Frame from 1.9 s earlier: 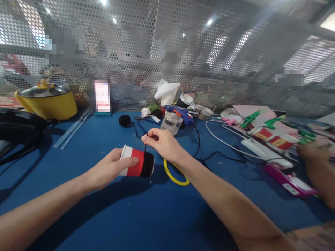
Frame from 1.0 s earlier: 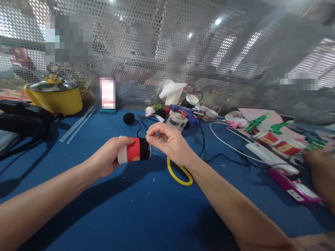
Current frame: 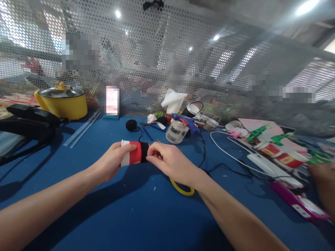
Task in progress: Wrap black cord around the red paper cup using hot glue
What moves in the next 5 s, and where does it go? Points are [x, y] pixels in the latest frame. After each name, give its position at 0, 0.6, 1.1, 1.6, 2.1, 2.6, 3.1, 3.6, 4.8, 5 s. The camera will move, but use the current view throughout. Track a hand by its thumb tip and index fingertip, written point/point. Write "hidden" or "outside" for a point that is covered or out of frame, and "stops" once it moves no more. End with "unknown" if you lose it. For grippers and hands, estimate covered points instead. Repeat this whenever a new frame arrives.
red paper cup: [135, 153] [138, 154] [137, 157] [137, 157] [135, 156] [136, 156] [136, 161] stops
blue hot glue gun: [186, 122] [186, 122] [186, 122] [187, 122] [189, 116] [181, 139] [171, 159] [166, 169] [167, 164] [167, 168]
black cord: [144, 146] [146, 148] [142, 155] [140, 148] [139, 149] [139, 148] [138, 152] stops
left hand: [138, 147]/[139, 151] [142, 144]/[142, 155] [146, 150]/[141, 156] [144, 150]/[137, 158] [142, 151]/[134, 159] [142, 150]/[132, 158] [140, 151]/[132, 160] stops
right hand: [150, 157]/[151, 161] [148, 164]/[147, 145] [148, 161]/[145, 139] [192, 118]/[194, 125] [192, 120]/[192, 123] [182, 153]/[177, 150] [166, 170]/[166, 172] [163, 176]/[164, 177] [164, 173]/[165, 177] [163, 176]/[168, 183]

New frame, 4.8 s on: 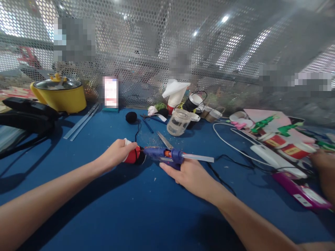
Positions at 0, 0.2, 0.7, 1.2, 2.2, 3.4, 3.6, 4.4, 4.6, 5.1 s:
red paper cup: [134, 153] [133, 153] [135, 154] [135, 154] [134, 153] [135, 154] [136, 152] [140, 149] [145, 156] [140, 154]
blue hot glue gun: [166, 155] [166, 159] [165, 149] [164, 148] [165, 162] [178, 132] [190, 113] stops
black cord: [136, 143] [136, 143] [136, 144] [136, 144] [136, 144] [136, 145] [137, 143] [143, 141] [143, 137] [155, 141]
left hand: [138, 143]/[131, 152] [138, 143]/[131, 153] [139, 144]/[128, 153] [139, 145]/[128, 153] [138, 144]/[132, 152] [139, 145]/[129, 154] [140, 144]/[130, 154] [142, 144]/[132, 156] [147, 157]/[137, 167] [144, 148]/[143, 152]
right hand: [162, 164]/[164, 168] [162, 167]/[167, 174] [161, 159]/[174, 173] [161, 157]/[170, 169] [162, 170]/[163, 170] [172, 140]/[175, 143] [183, 116]/[184, 120] [169, 119]/[168, 131] [140, 137]/[141, 149] [156, 125]/[153, 130]

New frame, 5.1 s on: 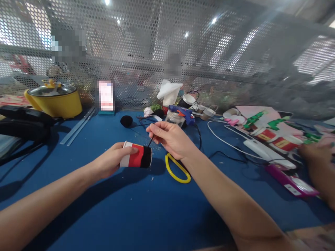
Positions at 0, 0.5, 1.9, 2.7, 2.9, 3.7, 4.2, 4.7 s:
red paper cup: [137, 155] [142, 163] [141, 157] [144, 152] [139, 153] [138, 154] [136, 155] [141, 161]
black cord: [150, 142] [151, 145] [145, 142] [149, 140] [148, 138] [146, 147] [144, 148] [142, 142]
left hand: [140, 150]/[140, 153] [146, 158]/[143, 162] [144, 158]/[143, 160] [148, 150]/[145, 154] [142, 150]/[141, 154] [141, 153]/[141, 157] [140, 152]/[139, 159] [146, 154]/[140, 163]
right hand: [149, 126]/[148, 132] [147, 129]/[149, 134] [139, 140]/[143, 146] [147, 136]/[147, 143] [154, 134]/[150, 136] [149, 148]/[145, 145] [148, 154]/[144, 147] [153, 148]/[138, 151]

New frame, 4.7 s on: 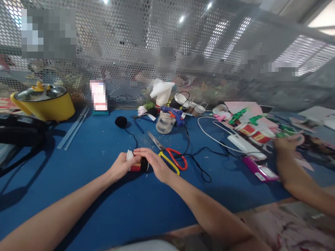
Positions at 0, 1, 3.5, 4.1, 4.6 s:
red paper cup: [137, 163] [132, 156] [129, 153] stops
blue hot glue gun: [174, 114] [174, 112] hidden [156, 155] [155, 156]
left hand: [141, 157]/[136, 164] [134, 152]/[128, 160] [131, 149]/[127, 156] stops
right hand: [147, 153]/[134, 155] [171, 114]/[173, 122] unknown

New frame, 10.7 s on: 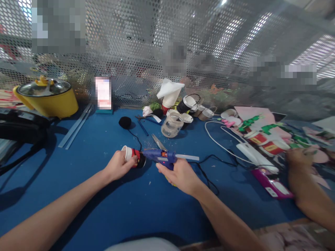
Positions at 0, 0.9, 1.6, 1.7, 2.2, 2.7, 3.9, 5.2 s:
blue hot glue gun: hidden [161, 153] [163, 158] [165, 156] [167, 143] [183, 115] [182, 118] [182, 118]
black cord: [140, 149] [141, 148] [140, 148] [140, 148] [139, 146] [138, 147] [135, 146] [133, 148]
left hand: [136, 157]/[130, 164] [136, 158]/[131, 165] [135, 155]/[128, 163] [135, 154]/[128, 162] [134, 153]/[128, 161] [136, 160]/[132, 168] [139, 164]/[135, 172] [138, 159]/[134, 166]

